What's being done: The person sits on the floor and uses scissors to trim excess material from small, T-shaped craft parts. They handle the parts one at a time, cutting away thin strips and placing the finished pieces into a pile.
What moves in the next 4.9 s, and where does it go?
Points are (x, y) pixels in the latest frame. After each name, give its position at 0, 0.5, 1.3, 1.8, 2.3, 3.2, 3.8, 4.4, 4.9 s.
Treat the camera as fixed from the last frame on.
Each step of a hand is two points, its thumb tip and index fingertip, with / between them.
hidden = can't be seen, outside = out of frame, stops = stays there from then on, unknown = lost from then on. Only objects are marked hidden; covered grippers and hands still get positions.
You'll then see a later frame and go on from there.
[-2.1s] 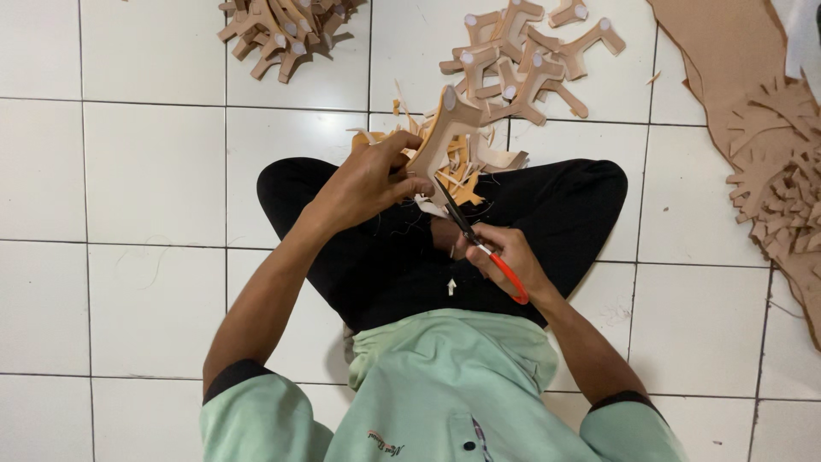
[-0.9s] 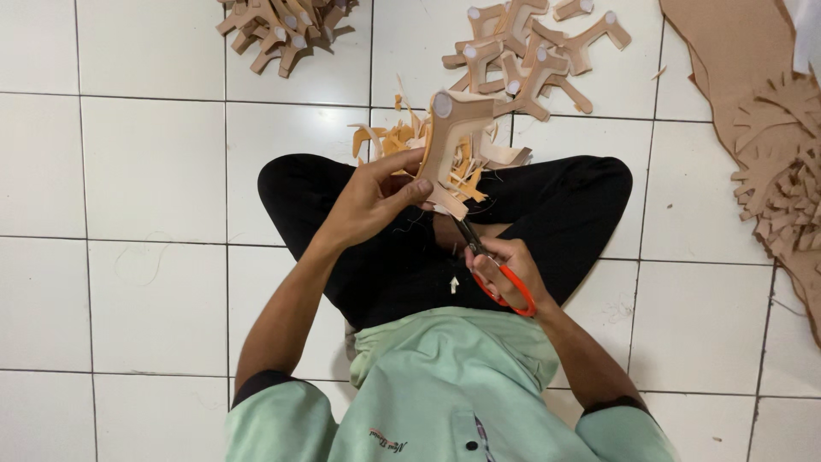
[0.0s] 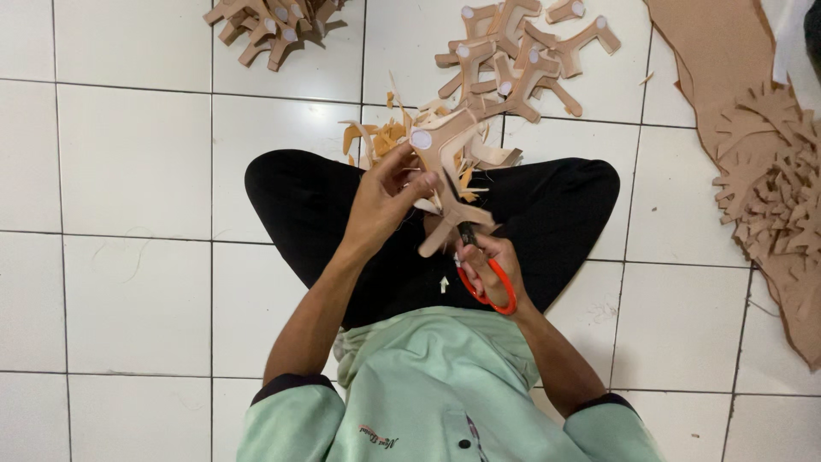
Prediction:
red-handled scissors: (471, 244) (467, 247) (478, 258) (477, 244) (476, 238) (483, 235) (478, 249) (479, 255) (479, 260)
tan branched craft piece with white dot: (441, 182) (435, 185) (442, 194) (474, 205) (455, 207) (410, 198) (398, 181) (400, 191) (406, 197)
left hand: (433, 177)/(429, 139) (420, 172)/(420, 155) (419, 168)/(419, 151) (444, 192)/(439, 188) (427, 169)/(428, 166) (426, 179)/(417, 176) (417, 190)/(420, 145) (430, 207)/(430, 147) (433, 211)/(435, 161)
right hand: (468, 249)/(461, 264) (468, 252)/(454, 261) (464, 252)/(460, 267) (474, 238)/(451, 223) (468, 237)/(458, 244) (478, 239)/(472, 252) (465, 260)/(463, 250) (467, 270)/(478, 272) (474, 277)/(475, 278)

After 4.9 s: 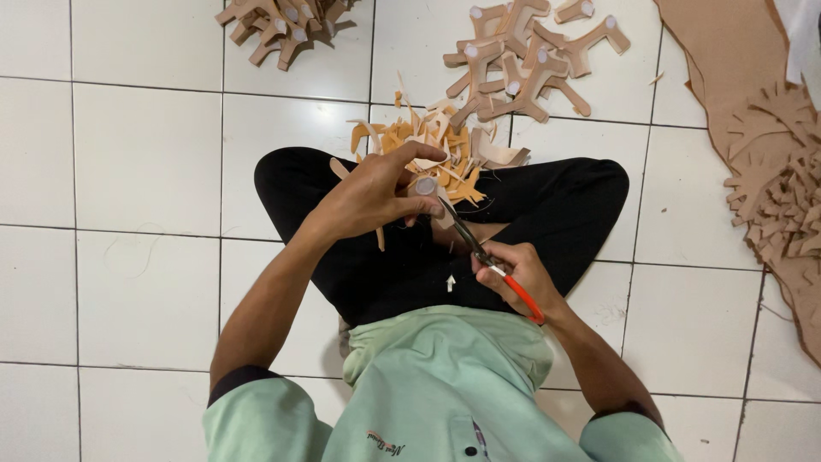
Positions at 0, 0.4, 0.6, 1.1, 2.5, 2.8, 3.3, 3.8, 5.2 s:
red-handled scissors: (485, 259) (482, 253) (480, 254) (483, 257) (537, 152) (526, 146) (531, 150) (511, 168) (537, 177)
tan branched craft piece with white dot: (413, 195) (420, 195) (425, 199) (430, 209) (268, 7) stops
tan branched craft piece with white dot: (532, 85) (532, 85) (532, 85) (532, 85) (532, 85) (532, 85) (522, 66) (480, 161) (492, 173)
left hand: (439, 210)/(442, 160) (422, 182)/(416, 179) (427, 187)/(422, 179) (437, 196)/(433, 187) (401, 59)/(402, 51) (487, 107)/(488, 92) (470, 95)/(467, 92) (423, 171)/(418, 132) (428, 162)/(416, 140)
right hand: (480, 276)/(481, 278) (480, 268)/(477, 275) (486, 267)/(468, 272) (475, 267)/(471, 274) (549, 129)/(521, 146) (541, 127)/(508, 143) (522, 132)/(515, 139) (477, 161)/(492, 157) (504, 181)/(512, 163)

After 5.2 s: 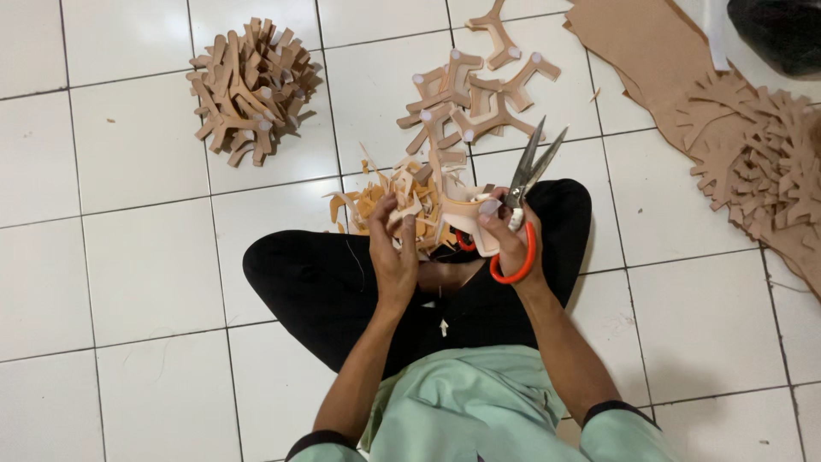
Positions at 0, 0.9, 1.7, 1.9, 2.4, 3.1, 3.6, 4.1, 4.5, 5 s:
red-handled scissors: (514, 208) (475, 256) (491, 223) (490, 236) (523, 214) (512, 236) (482, 241) (496, 233) (515, 231) (513, 230)
tan branched craft piece with white dot: (468, 216) (409, 208) (449, 218) (458, 219) (480, 209) (479, 232) (461, 232) (448, 242) (454, 241) (453, 238)
left hand: (409, 216)/(395, 198) (407, 221)/(400, 208) (437, 230)/(416, 223) (437, 233)/(428, 220) (281, 225)/(292, 207) (319, 209)/(301, 196) (450, 238)/(444, 223) (443, 250)/(438, 234) (459, 258)/(439, 231) (445, 253)/(442, 239)
right hand: (484, 218)/(488, 199) (459, 273)/(482, 242) (461, 237)/(473, 222) (462, 242)/(476, 230) (493, 223)/(503, 210) (484, 245)/(497, 229) (471, 245)/(462, 242) (474, 250)/(471, 229) (478, 244)/(487, 226) (477, 239)/(489, 226)

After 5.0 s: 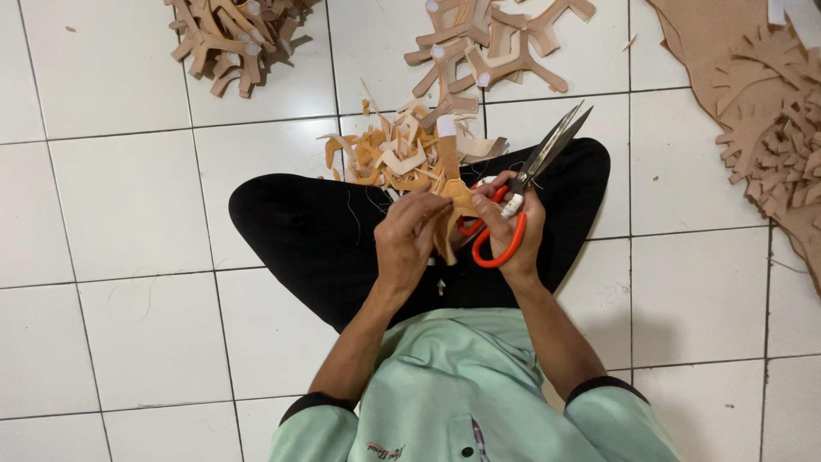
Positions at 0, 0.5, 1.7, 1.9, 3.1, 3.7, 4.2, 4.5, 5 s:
red-handled scissors: (516, 191) (467, 243) (495, 241) (490, 254) (466, 254) (490, 198) (508, 247) (487, 232) (480, 261)
tan branched craft piece with white dot: (453, 195) (420, 185) (451, 209) (446, 218) (451, 223) (471, 186) (388, 157) (381, 175) (381, 193)
left hand: (442, 210)/(441, 195) (409, 185)/(409, 176) (424, 190)/(431, 171) (422, 191)/(423, 166) (408, 194)/(407, 187) (393, 197)/(365, 164) (359, 151)/(381, 141) (390, 171)/(381, 155) (412, 190)/(386, 171)
right hand: (477, 198)/(491, 184) (472, 248)/(455, 254) (463, 237)/(480, 223) (462, 261)/(473, 238) (486, 250)/(455, 269) (463, 194)/(470, 180) (480, 250)/(486, 231) (473, 231)/(469, 229) (466, 255)/(458, 262)

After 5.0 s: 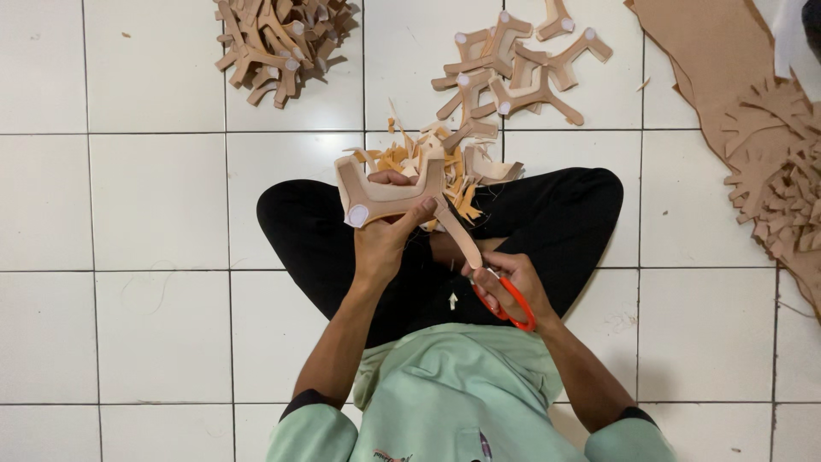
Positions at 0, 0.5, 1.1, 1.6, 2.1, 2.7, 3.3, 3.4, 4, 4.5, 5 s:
red-handled scissors: (490, 278) (482, 263) (484, 249) (484, 253) (481, 270) (484, 273) (483, 275) (480, 271) (483, 260) (485, 259) (489, 277)
tan branched craft piece with white dot: (400, 203) (409, 204) (392, 186) (399, 179) (431, 181) (437, 182) (432, 186) (433, 189) (446, 194) (452, 207) (455, 213)
left hand: (431, 202)/(406, 182) (434, 200)/(430, 176) (421, 201)/(435, 181) (425, 198)/(431, 192) (428, 218)/(424, 191) (428, 213)/(436, 188) (422, 213)/(426, 174) (426, 215)/(428, 176) (454, 205)/(447, 164) (445, 202)/(439, 174) (427, 190)/(422, 179)
right hand: (477, 271)/(468, 279) (478, 263)/(459, 259) (484, 257)/(468, 259) (487, 255)/(473, 269) (472, 279)/(468, 278) (475, 284)/(482, 293) (478, 285)/(478, 295) (482, 281)/(470, 284) (479, 262)/(475, 278) (481, 256)/(472, 271) (478, 268)/(463, 266)

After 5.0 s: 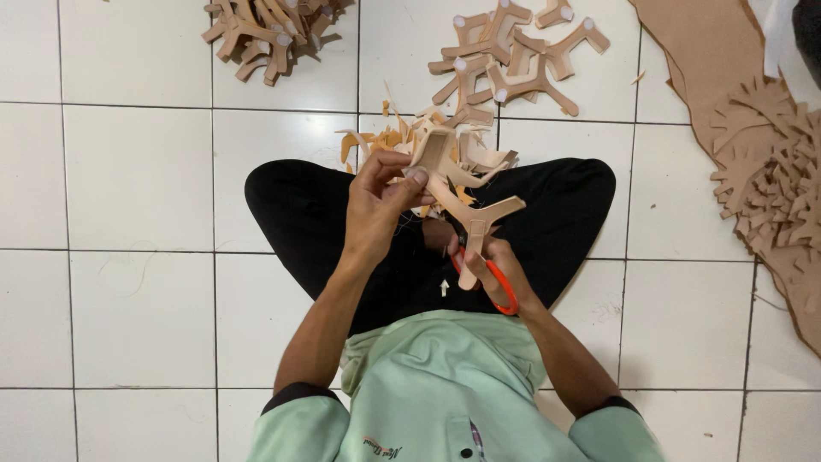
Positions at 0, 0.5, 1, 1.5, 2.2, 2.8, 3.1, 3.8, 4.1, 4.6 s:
red-handled scissors: (480, 266) (484, 258) (476, 237) (487, 240) (486, 259) (486, 254) (489, 256) (490, 266) (500, 246) (498, 230)
tan branched craft piece with white dot: (448, 200) (476, 208) (410, 202) (396, 187) (417, 202) (429, 214) (430, 224) (428, 232) (411, 215) (274, 17)
left hand: (420, 176)/(415, 165) (449, 193)/(444, 188) (419, 175)/(410, 181) (426, 188)/(420, 164) (421, 192)/(416, 184) (432, 202)/(436, 185) (429, 214)/(430, 205) (428, 227)/(427, 219) (425, 215)/(432, 193) (300, 91)/(292, 78)
right hand: (470, 256)/(454, 254) (479, 235)/(459, 245) (474, 247)/(461, 244) (479, 249)/(473, 247) (477, 274)/(485, 280) (477, 267)/(476, 269) (464, 276)/(481, 244) (462, 288)/(484, 249) (475, 254)/(492, 243) (482, 231)/(484, 236)

